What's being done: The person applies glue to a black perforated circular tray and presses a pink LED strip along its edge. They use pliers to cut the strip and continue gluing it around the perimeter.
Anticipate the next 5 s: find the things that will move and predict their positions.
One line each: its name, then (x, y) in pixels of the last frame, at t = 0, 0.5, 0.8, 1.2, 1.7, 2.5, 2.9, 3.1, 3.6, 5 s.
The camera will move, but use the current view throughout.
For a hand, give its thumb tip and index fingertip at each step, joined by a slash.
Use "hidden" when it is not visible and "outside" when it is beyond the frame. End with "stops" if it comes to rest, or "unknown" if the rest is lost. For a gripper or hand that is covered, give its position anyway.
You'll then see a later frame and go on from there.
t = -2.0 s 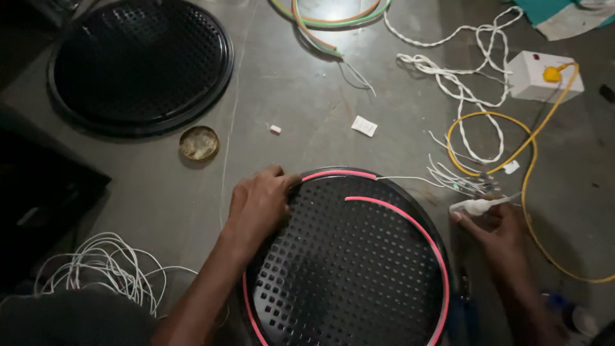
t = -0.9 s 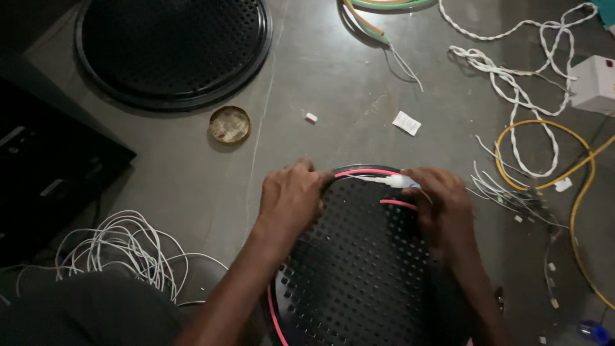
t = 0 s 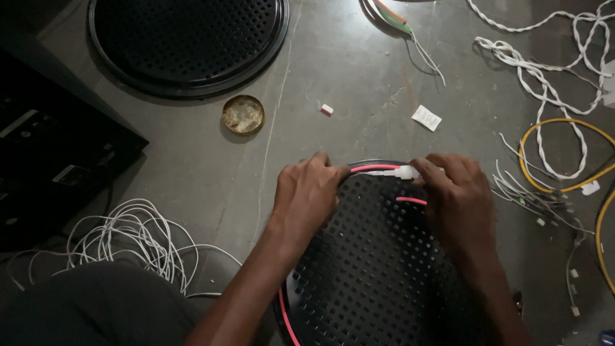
black perforated round tray: (382, 264) (382, 264) (382, 264) (382, 264) (386, 277) (382, 267) (388, 277) stops
pink LED strip: (363, 168) (367, 169) (368, 171) (371, 173) (379, 174) (369, 165) (366, 174) (364, 173) stops
white glue bottle: (409, 173) (426, 179) (451, 184) (470, 187) (541, 194) (526, 262) (538, 281) (497, 246) (423, 189) (514, 249)
left hand: (328, 181)/(343, 173) (329, 189)/(345, 175) (331, 186)/(346, 179) (328, 194)/(352, 179) (351, 222)/(350, 172) (353, 206)/(338, 154) (330, 185)/(343, 174) (331, 186)/(347, 173) (324, 182)/(344, 170) (322, 189)/(342, 175)
right hand: (419, 180)/(415, 162) (439, 192)/(437, 167) (453, 195)/(458, 174) (467, 194)/(473, 178) (531, 199)/(535, 190) (515, 273)/(529, 267) (528, 284)/(533, 278) (495, 255)/(489, 241) (433, 201)/(432, 178) (522, 258)/(503, 242)

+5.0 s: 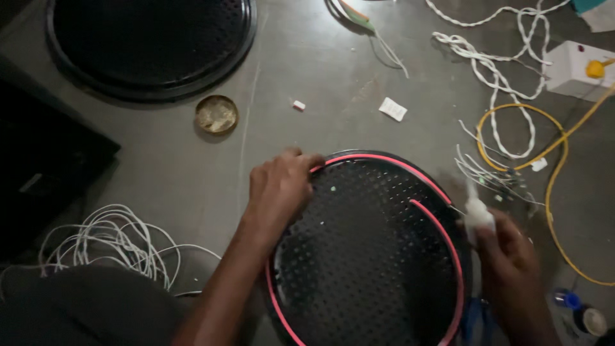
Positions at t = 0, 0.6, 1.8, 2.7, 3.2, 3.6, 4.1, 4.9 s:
black perforated round tray: (367, 252) (368, 260) (377, 256) (370, 250) (370, 250) (370, 250) (370, 250) (375, 268)
pink LED strip: (336, 160) (357, 162) (341, 161) (337, 158) (335, 159) (336, 159) (342, 160) (351, 167)
white glue bottle: (478, 216) (482, 235) (502, 305) (383, 165) (373, 155) (376, 157) (474, 228) (493, 237)
left hand: (302, 176)/(320, 162) (327, 222)/(324, 168) (316, 167)/(320, 158) (305, 171)/(318, 162) (305, 172)/(317, 162) (305, 170)/(318, 163) (309, 175)/(321, 168) (302, 234)/(285, 201)
right hand: (484, 224)/(469, 212) (486, 247)/(492, 241) (495, 290)/(506, 286) (397, 175)/(390, 152) (390, 162)/(379, 142) (392, 166)/(383, 146) (476, 242)/(475, 224) (484, 242)/(493, 235)

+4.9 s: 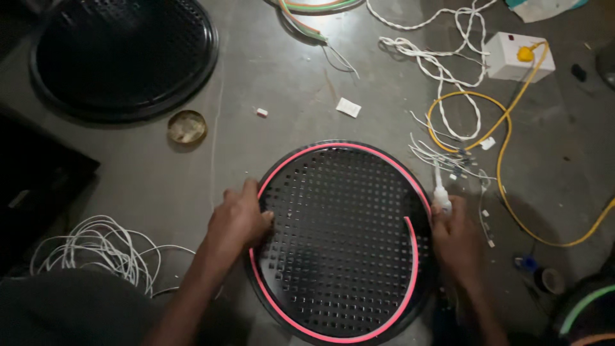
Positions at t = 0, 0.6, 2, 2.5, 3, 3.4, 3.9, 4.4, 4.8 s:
black perforated round tray: (341, 240) (332, 235) (328, 235) (328, 235) (328, 235) (328, 235) (328, 235) (329, 242) (332, 247)
pink LED strip: (307, 150) (296, 148) (288, 145) (291, 146) (297, 146) (306, 149) (305, 150) (294, 150) (297, 156)
white glue bottle: (442, 200) (460, 243) (319, 133) (330, 140) (454, 217) (474, 265) (516, 260) (431, 201) (448, 257)
left hand: (270, 213)/(253, 186) (269, 162)/(275, 152) (261, 163)/(275, 150) (261, 162)/(275, 153) (262, 165)/(278, 154) (276, 180)/(280, 161) (273, 180)/(278, 159) (264, 204)/(231, 185) (286, 170)/(279, 155)
right hand: (434, 205)/(443, 199) (449, 247)/(455, 241) (328, 135)/(323, 123) (342, 143)/(334, 128) (452, 222)/(447, 222) (464, 268)/(467, 278) (505, 263)/(520, 281) (427, 210)/(440, 203) (442, 267)/(455, 263)

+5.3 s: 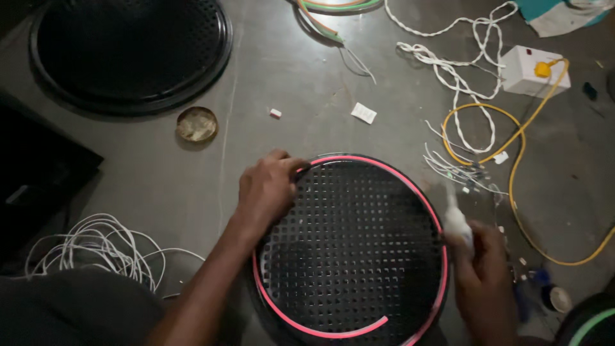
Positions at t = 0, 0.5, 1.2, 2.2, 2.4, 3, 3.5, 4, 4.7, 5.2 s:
pink LED strip: (323, 161) (320, 158) (316, 157) (325, 160) (314, 164) (313, 154) (320, 149) (318, 148) stops
white glue bottle: (456, 227) (370, 163) (355, 149) (457, 229) (461, 228) (461, 267) (463, 253) (386, 164) (361, 144) (358, 143)
left hand: (290, 178)/(306, 163) (288, 175)/(305, 160) (286, 171)/(304, 159) (285, 183)/(306, 164) (276, 194)/(287, 166) (292, 164)/(288, 153) (282, 168)/(301, 152) stops
right hand: (456, 238)/(461, 223) (375, 169)/(375, 154) (370, 151)/(361, 138) (451, 235)/(449, 230) (453, 233)/(465, 226) (455, 271)/(465, 266) (455, 253)/(457, 242) (386, 171)/(389, 156) (375, 151)/(363, 132) (370, 147)/(362, 132)

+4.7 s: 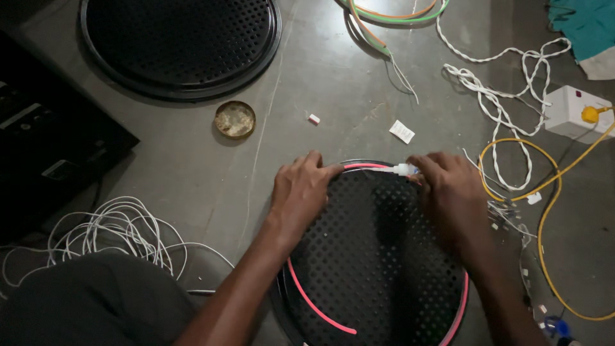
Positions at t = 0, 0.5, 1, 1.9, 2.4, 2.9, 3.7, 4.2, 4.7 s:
black perforated round tray: (371, 261) (371, 261) (371, 261) (366, 275) (374, 289) (369, 282) stops
pink LED strip: (356, 166) (356, 167) (358, 168) (349, 175) (363, 185) (366, 182) (360, 182) (354, 180) (351, 180)
white glue bottle: (406, 170) (403, 169) (459, 226) (479, 266) (476, 314) (495, 312) (447, 249) (401, 189) (395, 182)
left hand: (320, 182)/(342, 168) (318, 181)/(340, 169) (319, 180)/(342, 170) (299, 206)/(311, 187) (330, 190)/(344, 176) (328, 195)/(347, 180) (320, 197)/(343, 183) (318, 192)/(340, 182) (316, 190)/(339, 182)
right hand: (420, 180)/(411, 159) (415, 175)/(410, 159) (463, 239)/(464, 220) (478, 269)/(479, 260) (471, 317)/(481, 307) (489, 320)/(494, 311) (449, 266)/(452, 243) (410, 193)/(405, 178) (406, 188)/(402, 169)

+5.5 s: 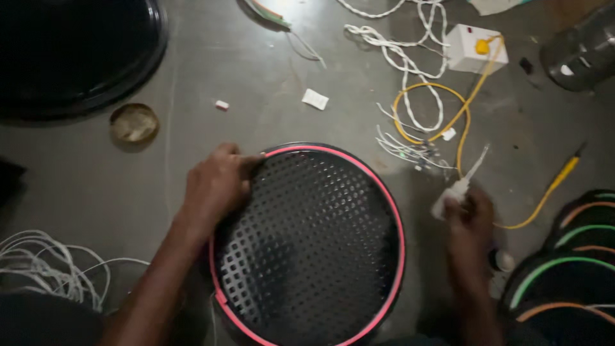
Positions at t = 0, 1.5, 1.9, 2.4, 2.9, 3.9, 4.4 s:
black perforated round tray: (307, 245) (307, 245) (312, 248) (315, 250) (316, 242) (306, 257) (277, 259)
pink LED strip: (284, 150) (285, 152) (283, 151) (268, 156) (274, 148) (268, 160) (266, 160)
white glue bottle: (453, 197) (435, 203) stops
left hand: (250, 170)/(263, 159) (243, 181)/(264, 160) (243, 173)/(257, 160) (229, 201)/(207, 200) (245, 177)/(213, 193) (217, 213)/(200, 211) (252, 165)/(243, 152)
right hand: (449, 202)/(462, 192) (407, 232)/(420, 248) (395, 234)/(404, 259) (395, 230)/(409, 257) (398, 229)/(412, 261) (394, 238)/(409, 264) (347, 246)/(365, 262)

